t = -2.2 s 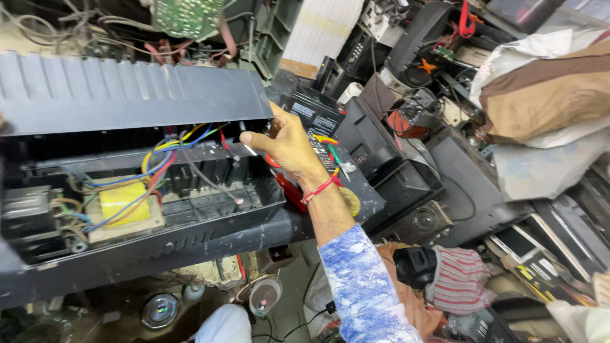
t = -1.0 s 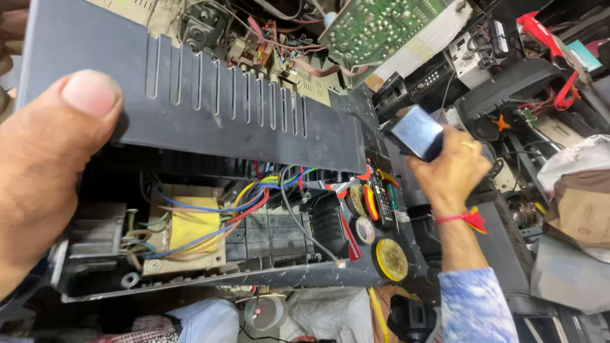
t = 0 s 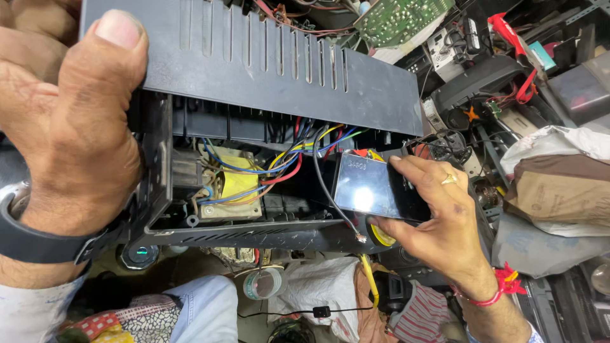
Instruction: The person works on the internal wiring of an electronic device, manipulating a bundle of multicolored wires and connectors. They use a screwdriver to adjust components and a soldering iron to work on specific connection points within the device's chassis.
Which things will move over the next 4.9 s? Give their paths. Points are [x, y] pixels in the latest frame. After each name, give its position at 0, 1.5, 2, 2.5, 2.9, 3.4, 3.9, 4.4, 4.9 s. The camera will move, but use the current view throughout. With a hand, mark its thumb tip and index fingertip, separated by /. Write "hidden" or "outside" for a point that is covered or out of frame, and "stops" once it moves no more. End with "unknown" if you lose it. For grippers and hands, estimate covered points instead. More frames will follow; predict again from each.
black rectangular battery: [367, 187] [319, 205] [333, 210] [333, 210] [333, 210] [359, 198] [353, 196] [348, 196] [348, 196]
gray vented casing cover: [253, 65] hidden hidden [269, 96] stops
red battery lead wire: [335, 143] [335, 143] [368, 177] [351, 192] [368, 220] [366, 187] [369, 182] [361, 178] [360, 178]
right hand: [375, 220]/[395, 162] [332, 188]/[328, 168] [362, 197]/[362, 182] [343, 223]/[355, 213] [354, 226]/[364, 213] [347, 230]/[373, 193] [351, 234]/[370, 194] [357, 258]/[369, 231] [377, 296]/[354, 286]

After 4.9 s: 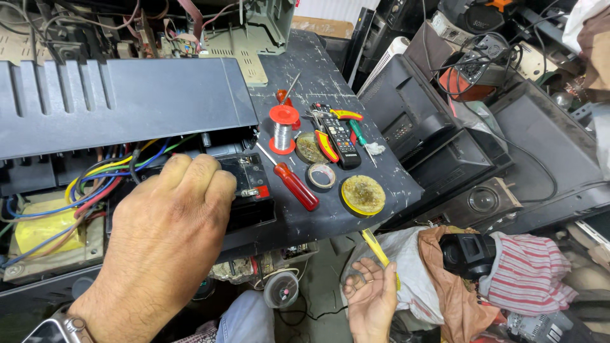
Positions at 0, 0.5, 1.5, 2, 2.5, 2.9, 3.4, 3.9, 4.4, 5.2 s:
yellow soldering iron: [376, 249] [376, 249] [376, 249] [379, 245] [414, 285] [475, 257] [390, 185] [381, 183] [389, 178] [395, 171]
red battery lead wire: [172, 158] [163, 160] [159, 166] [165, 166] [170, 166] [162, 172] stops
left hand: [218, 205]/[219, 200] [197, 218]/[210, 194] [207, 212]/[213, 193] [212, 218]/[225, 187] [217, 213]/[223, 199] [215, 219]/[220, 204] [217, 218]/[216, 209] [217, 218]/[218, 208] [218, 220]/[218, 211] [224, 221]/[223, 209]
right hand: [394, 268]/[365, 264] [286, 236]/[294, 221] [341, 261]/[333, 266] [388, 256]/[376, 238] [424, 257]/[418, 247] [463, 254]/[453, 233] [379, 194]/[379, 174] [374, 199]/[372, 173] [382, 193]/[379, 168] [395, 183]/[387, 167]

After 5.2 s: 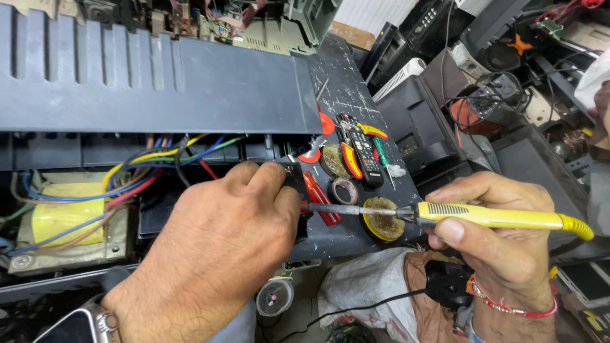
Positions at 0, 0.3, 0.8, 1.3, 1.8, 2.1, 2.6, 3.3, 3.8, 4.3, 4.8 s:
yellow soldering iron: [462, 214] [459, 216] [452, 211] [476, 215] [457, 245] [454, 233] [463, 234] [461, 223] [454, 211] [455, 206] [462, 214]
red battery lead wire: [208, 170] [218, 179] [219, 172] [223, 162] [215, 167] [214, 168] [208, 170] [209, 163] [208, 163] [208, 166] [214, 163]
left hand: [267, 232]/[269, 219] [271, 240]/[270, 224] [263, 235]/[271, 219] [260, 222]/[278, 208] [252, 235]/[272, 213] [251, 242]/[273, 215] [253, 233]/[266, 213] [245, 224]/[258, 205] [250, 222]/[266, 202] [251, 218]/[261, 204] [252, 217]/[260, 203]
right hand: [450, 223]/[439, 204] [449, 221]/[438, 204] [442, 218]/[431, 198] [471, 223]/[454, 204] [453, 249]/[439, 231] [446, 235]/[437, 214] [446, 234]/[438, 214] [441, 232]/[435, 205] [435, 223]/[428, 200] [441, 212]/[427, 190] [448, 218]/[435, 196]

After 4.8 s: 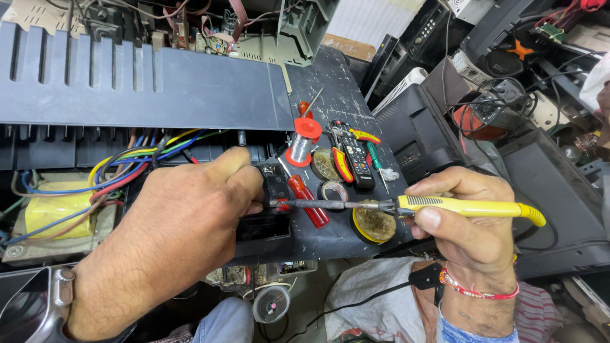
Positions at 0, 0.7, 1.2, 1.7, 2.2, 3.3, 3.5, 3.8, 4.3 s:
yellow soldering iron: [438, 205] [433, 207] [429, 209] [434, 215] [438, 238] [418, 264] [401, 294] [383, 293] [383, 293]
red battery lead wire: [193, 160] [191, 162] [191, 162] [190, 163] [190, 163] hidden hidden [201, 172] [183, 176]
left hand: [233, 213]/[240, 198] [230, 218]/[240, 203] [234, 218]/[240, 199] [228, 224]/[242, 194] [231, 223]/[244, 194] [275, 255]/[288, 244] [275, 248]/[292, 235] [242, 222]/[254, 206] [239, 229]/[243, 209]
right hand: [427, 210]/[416, 189] [422, 213]/[413, 192] [418, 218]/[411, 193] [423, 226]/[417, 198] [420, 249]/[425, 219] [419, 258]/[418, 255] [387, 282]/[392, 275] [344, 291]/[353, 278] [259, 260]/[272, 238]

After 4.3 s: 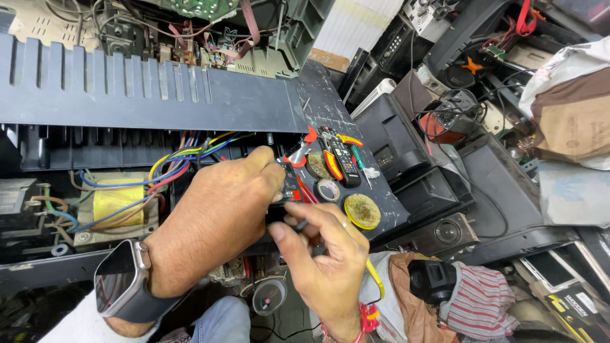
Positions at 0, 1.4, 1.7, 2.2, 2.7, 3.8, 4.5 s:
left hand: [259, 207]/[263, 190] [255, 225]/[264, 200] [260, 229]/[266, 204] [256, 227]/[268, 209] [257, 222]/[265, 212] [259, 236]/[260, 224] [256, 234]/[272, 209]
right hand: [280, 229]/[290, 210] [276, 222]/[281, 198] [281, 215]/[283, 205] [284, 213]/[288, 210] [281, 217]/[290, 196] [277, 224]/[281, 208] [274, 215]/[277, 215]

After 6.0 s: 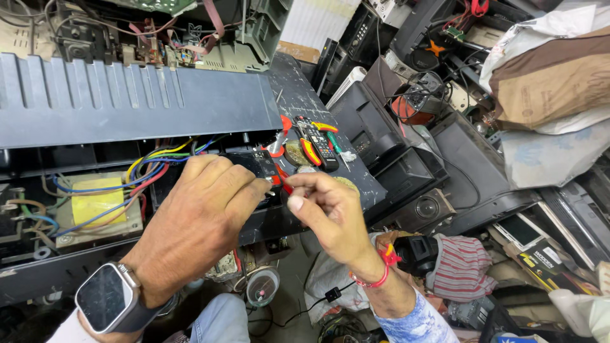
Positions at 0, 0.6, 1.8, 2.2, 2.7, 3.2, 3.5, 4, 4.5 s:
yellow soldering iron: [351, 239] [351, 239] [351, 239] [351, 239] [351, 239] [366, 247] [402, 287] [328, 250] [317, 242]
round yellow flux tin: [347, 187] [349, 191] [274, 214] [342, 204] [333, 193] stops
black battery lead wire: [193, 150] [197, 142] [193, 158] [193, 156] [193, 161] [190, 159] [190, 165] [187, 170] [186, 169]
left hand: [246, 214]/[266, 183] [237, 207]/[255, 182] [243, 221]/[249, 204] [231, 217]/[246, 185] [227, 230]/[248, 192] [218, 237]/[234, 202] [217, 240]/[229, 211] [212, 239]/[226, 209] [211, 240]/[226, 209]
right hand: [302, 196]/[296, 183] [330, 199]/[371, 178] [255, 241]/[296, 183] [325, 207]/[370, 189] [362, 257]/[335, 260] [378, 248]/[367, 237] [425, 286]/[411, 281] [384, 238]/[377, 230] [380, 232]/[371, 225]

